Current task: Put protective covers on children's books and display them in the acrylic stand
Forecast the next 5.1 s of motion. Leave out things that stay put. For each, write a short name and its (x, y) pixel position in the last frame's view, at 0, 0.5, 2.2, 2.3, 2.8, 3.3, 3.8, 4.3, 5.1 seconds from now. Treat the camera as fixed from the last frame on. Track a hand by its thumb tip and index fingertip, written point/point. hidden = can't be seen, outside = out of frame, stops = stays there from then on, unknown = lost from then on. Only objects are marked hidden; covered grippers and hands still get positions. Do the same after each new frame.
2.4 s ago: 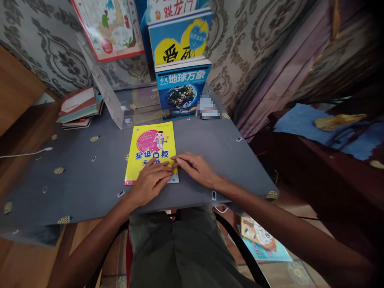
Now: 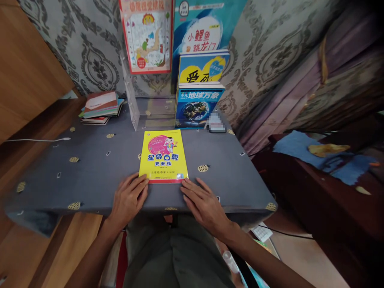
yellow math workbook: (163, 155) (164, 154) (167, 154) (167, 154) (164, 157) (165, 157) (158, 152) (154, 153) outside
left hand: (145, 186)/(152, 180) (167, 185)/(171, 177) (156, 150)/(153, 134) (154, 149)/(148, 136) (154, 150)/(150, 141) (155, 143)/(154, 143) (144, 136)/(144, 134) (133, 133)/(137, 131) outside
right hand: (186, 197)/(176, 190) (187, 193)/(180, 191) (191, 188)/(183, 189) (188, 182)/(180, 181) (173, 143)/(174, 134) (174, 144)/(175, 136) (173, 141)/(167, 141) (173, 141)/(166, 141) outside

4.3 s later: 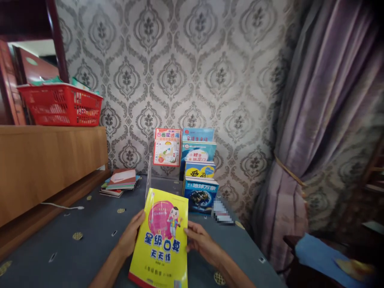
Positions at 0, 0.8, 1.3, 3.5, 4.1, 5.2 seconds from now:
yellow math workbook: (163, 238) (162, 139) (165, 132) (167, 136) (168, 143) (168, 143)
left hand: (149, 212)/(150, 209) (141, 136)/(143, 140) (149, 128)/(149, 132) unknown
right hand: (183, 227)/(175, 225) (176, 143)/(173, 140) (177, 132)/(175, 130) (177, 133)/(178, 132) (184, 129)/(182, 127) (185, 131)/(184, 130)

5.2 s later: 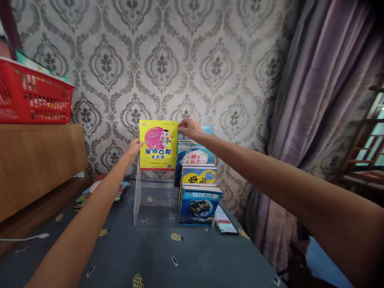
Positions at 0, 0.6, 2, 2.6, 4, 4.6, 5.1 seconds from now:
left hand: (146, 143)/(145, 141) (149, 143)/(149, 140) (150, 142)/(147, 139) (146, 143)/(145, 140) (144, 145)/(143, 142) (119, 210)/(118, 209) (109, 224)/(111, 223)
right hand: (179, 130)/(177, 128) (184, 127)/(180, 121) (184, 129)/(180, 125) (184, 129)/(181, 125) (189, 127)/(183, 123) (187, 283)/(172, 280) (149, 287)/outside

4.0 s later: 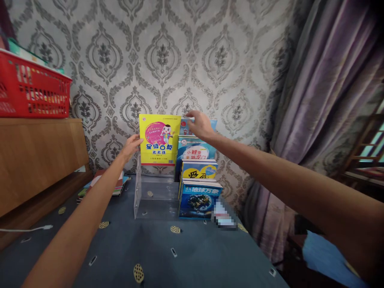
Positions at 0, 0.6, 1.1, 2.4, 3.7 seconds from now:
brown and pale pink book: (98, 180) (98, 180) (98, 180) (113, 181) (127, 176)
left hand: (144, 139)/(143, 137) (120, 204)/(119, 203) (111, 217)/(113, 216) (118, 193)/(113, 184) (104, 200)/(111, 191)
right hand: (190, 121)/(184, 117) (185, 273)/(171, 270) (149, 276)/(142, 279) (154, 278)/(141, 276) outside

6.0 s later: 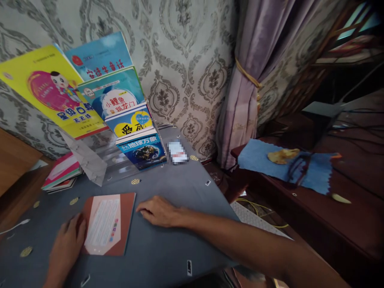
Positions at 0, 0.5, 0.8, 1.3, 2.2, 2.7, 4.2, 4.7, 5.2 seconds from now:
brown and pale pink book: hidden (119, 219) (135, 210) (138, 210) (141, 210) (143, 209) (152, 224) (157, 220) (158, 219)
right hand: (142, 212)/(134, 213) (135, 224)/(134, 220) (135, 235)/(134, 228) (139, 226)/(135, 215) (144, 208)/(143, 190) (150, 203)/(150, 185) (177, 245)/(173, 235) (151, 200)/(147, 199) (156, 190)/(152, 181)

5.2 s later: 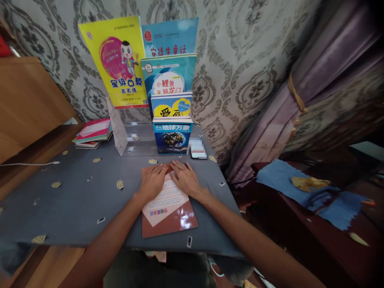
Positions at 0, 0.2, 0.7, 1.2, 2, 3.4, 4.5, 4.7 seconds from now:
brown and pale pink book: (167, 198) (166, 197) (162, 198) (161, 197) (161, 196) (162, 195) (152, 193) (153, 193)
left hand: (160, 175)/(167, 168) (153, 175)/(157, 170) (150, 175)/(153, 169) (150, 174)/(155, 168) (151, 176)/(156, 170) (175, 240)/(186, 229) (138, 226)/(149, 222) (136, 226)/(150, 221)
right hand: (172, 173)/(169, 165) (172, 173)/(169, 165) (172, 175)/(171, 167) (171, 185)/(167, 180) (181, 174)/(175, 168) (177, 176)/(175, 168) (174, 180)/(174, 171) (173, 178)/(173, 168)

